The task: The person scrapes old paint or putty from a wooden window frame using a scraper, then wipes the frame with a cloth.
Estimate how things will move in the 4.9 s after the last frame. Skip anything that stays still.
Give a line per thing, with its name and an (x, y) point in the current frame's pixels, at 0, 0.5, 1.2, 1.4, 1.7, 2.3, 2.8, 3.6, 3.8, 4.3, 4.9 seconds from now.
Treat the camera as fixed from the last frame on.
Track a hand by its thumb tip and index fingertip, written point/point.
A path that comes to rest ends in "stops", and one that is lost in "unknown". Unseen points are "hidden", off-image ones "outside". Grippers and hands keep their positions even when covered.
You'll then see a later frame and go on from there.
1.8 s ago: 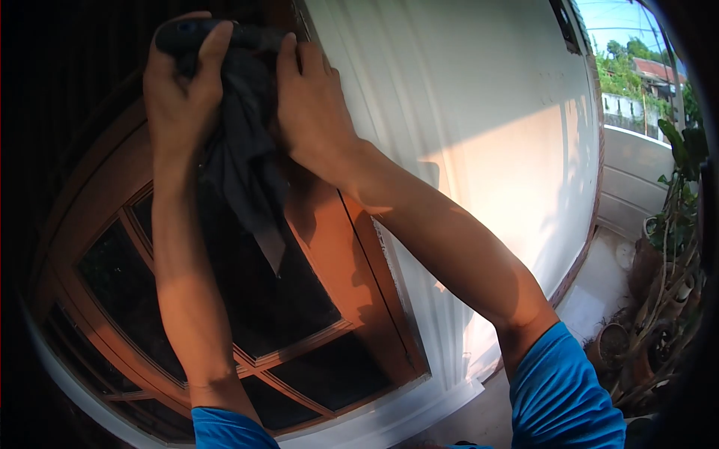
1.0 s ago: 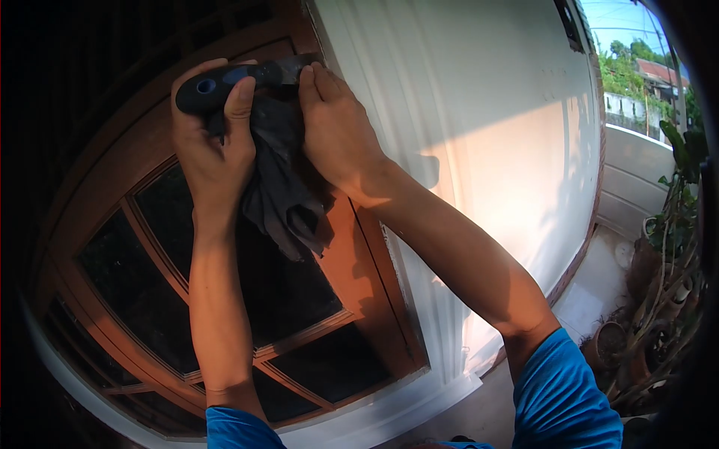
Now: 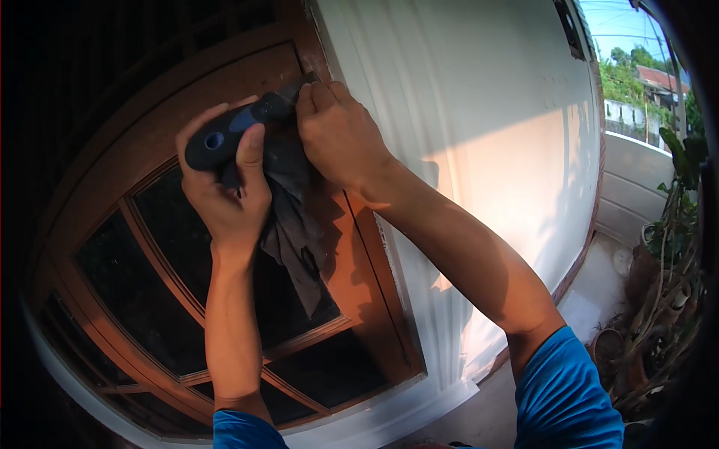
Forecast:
scraper with black and blue handle: (247, 119) (241, 28) (264, 122) (378, 263) (461, 387) (481, 413) (482, 418) (481, 418) (480, 417) (478, 415) (470, 414)
dark gray cloth with red stripes: (292, 208) (261, 132) (295, 231) (333, 334) (285, 438) (238, 448) hidden hidden hidden hidden (371, 357)
left hand: (258, 124)/(231, 105) (231, 24)/(212, 18) (282, 131)/(249, 103) (362, 306)/(335, 272) (307, 443)/(360, 430) outside outside outside (304, 445)/outside (313, 437)/(377, 438) (362, 346)/(359, 329)
right hand: (305, 119)/(311, 97) (284, 52)/(294, 42) (317, 124)/(324, 107) (376, 226)/(376, 207) (428, 359)/(427, 357) (458, 405)/(461, 404) (460, 409)/(463, 408) (458, 410)/(461, 408) (458, 408)/(462, 407) (457, 407)/(460, 405) (449, 406)/(449, 400)

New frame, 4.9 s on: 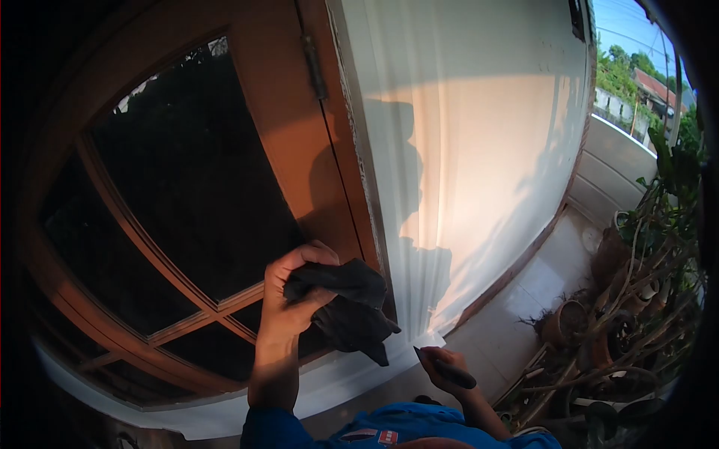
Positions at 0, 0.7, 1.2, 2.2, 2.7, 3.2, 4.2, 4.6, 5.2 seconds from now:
scraper with black and blue handle: (445, 369) (452, 365) (465, 356) (465, 345) (452, 326) (454, 329) (456, 335) (454, 340) (457, 334)
dark gray cloth with red stripes: (348, 303) (312, 81) (273, 77) (263, 72) outside outside (274, 20) (310, 98) (263, 5)
left hand: (337, 290)/(335, 269) outside outside outside unknown
right hand: (423, 359)/(423, 353) (428, 353)/(428, 350) (443, 345)/(443, 342) (445, 333)/(445, 330) (441, 321)/(437, 317) unknown

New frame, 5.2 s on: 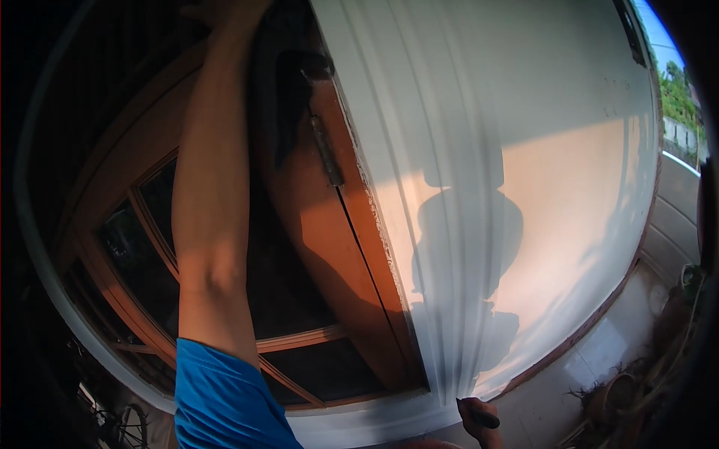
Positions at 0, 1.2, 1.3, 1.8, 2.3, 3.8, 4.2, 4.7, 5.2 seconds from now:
scraper with black and blue handle: (479, 415) (472, 425) (470, 425) (468, 424) (472, 420) (439, 432) (452, 428) (444, 432) (449, 443)
dark gray cloth with red stripes: (288, 73) (302, 128) (306, 142) (315, 140) (275, 53) (380, 270) (381, 268) (379, 267) (383, 273)
left hand: outside (305, 23)/outside (309, 39)/(295, 7) (310, 38)/(297, 6) outside (369, 253)/(370, 237) (366, 239)/(367, 212) (363, 243)/(371, 205) (370, 258)/(374, 221)
right hand: (459, 406)/(461, 403) (453, 419)/(456, 416) (452, 420)/(453, 415) (451, 417)/(452, 413) (456, 409)/(457, 405) (410, 405)/(402, 398) (427, 414)/(420, 405) (422, 422)/(414, 412) (428, 426)/(425, 414)

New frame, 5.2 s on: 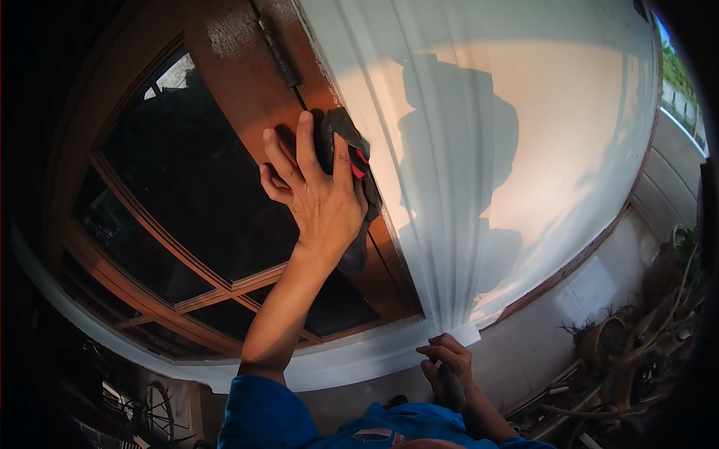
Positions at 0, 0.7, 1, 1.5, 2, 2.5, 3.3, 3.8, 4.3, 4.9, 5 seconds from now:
scraper with black and blue handle: (448, 382) (462, 379) (454, 384) (454, 395) (448, 392) (404, 350) (333, 271) (328, 262) (320, 256) stops
dark gray cloth with red stripes: (359, 185) (358, 180) (348, 151) (346, 155) (374, 233) (370, 367) (352, 344) (344, 325) (330, 320) (335, 314) (334, 314)
left hand: (345, 171)/(343, 125) (344, 170)/(337, 128) (342, 148)/(327, 106) (334, 128)/(321, 86) (358, 232)/(360, 217) (341, 332)/(353, 316) (328, 310)/(310, 275) (322, 291)/(310, 263) (310, 278)/(298, 248) stops
right hand: (425, 361)/(420, 348) (442, 359)/(441, 346) (438, 360)/(437, 351) (434, 369)/(433, 360) (436, 362)/(437, 350) (394, 305)/(395, 275) (351, 256)/(360, 219) (355, 245)/(368, 211) (349, 237)/(366, 202) (352, 230)/(366, 195) (350, 231)/(365, 195)

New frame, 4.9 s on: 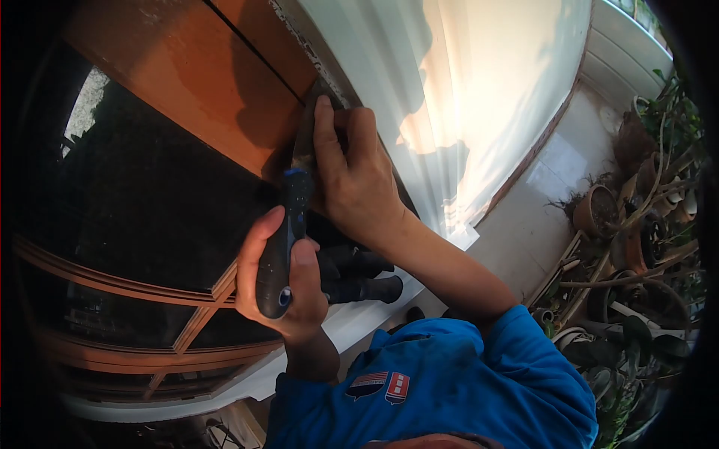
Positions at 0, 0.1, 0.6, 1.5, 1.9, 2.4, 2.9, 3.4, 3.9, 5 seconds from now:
scraper with black and blue handle: (297, 196) (295, 197) (291, 196) (284, 193) (284, 186) (285, 183) (261, 161) (267, 169) (234, 139) (186, 106)
dark gray cloth with red stripes: (354, 275) (352, 277) (352, 283) (349, 283) (351, 287) (354, 287) (341, 299) (338, 305) (316, 302) (277, 316)
left hand: (300, 240)/(265, 205) (297, 240)/(261, 208) (296, 238)/(262, 207) (294, 239)/(254, 206) (296, 234)/(256, 201) (296, 233)/(260, 199) (278, 218)/(241, 179) (273, 226)/(237, 181) (250, 204)/(212, 162) (184, 168)/(143, 121)
right hand: (324, 155)/(327, 98) (321, 156)/(325, 99) (313, 150)/(320, 91) (301, 149)/(313, 84) (300, 135)/(311, 72) (290, 141)/(305, 68) (288, 99)/(278, 35) (286, 107)/(278, 42) (256, 98)/(269, 15) (225, 48)/outside

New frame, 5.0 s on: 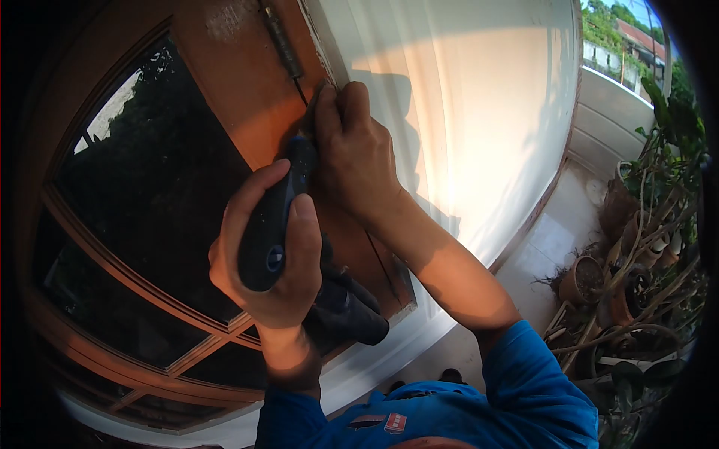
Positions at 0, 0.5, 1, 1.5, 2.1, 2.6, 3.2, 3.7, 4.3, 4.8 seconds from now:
scraper with black and blue handle: (293, 172) (293, 161) (276, 149) (267, 124) (286, 139) (266, 121) (259, 98) (275, 133) (298, 162) (456, 317)
dark gray cloth with red stripes: (344, 305) (349, 301) (326, 295) (319, 288) (359, 293) (332, 294) (329, 283) (333, 303) (359, 305) (389, 363)
left hand: (301, 210)/(279, 173) (295, 195)/(271, 158) (276, 170)/(251, 133) (270, 147)/(247, 109) (287, 154)/(264, 119) (274, 137)/(251, 100) (265, 116)/(247, 85) (275, 151)/(257, 116) (309, 183)/(286, 149) (377, 355)/(390, 297)
right hand: (312, 137)/(333, 90) (311, 120)/(326, 79) (294, 110)/(310, 64) (313, 98)/(319, 57) (310, 111)/(318, 69) (314, 96)/(320, 73) (308, 87)/(315, 67) (317, 106)/(321, 84) (324, 134)/(332, 105) (429, 288)/(425, 272)

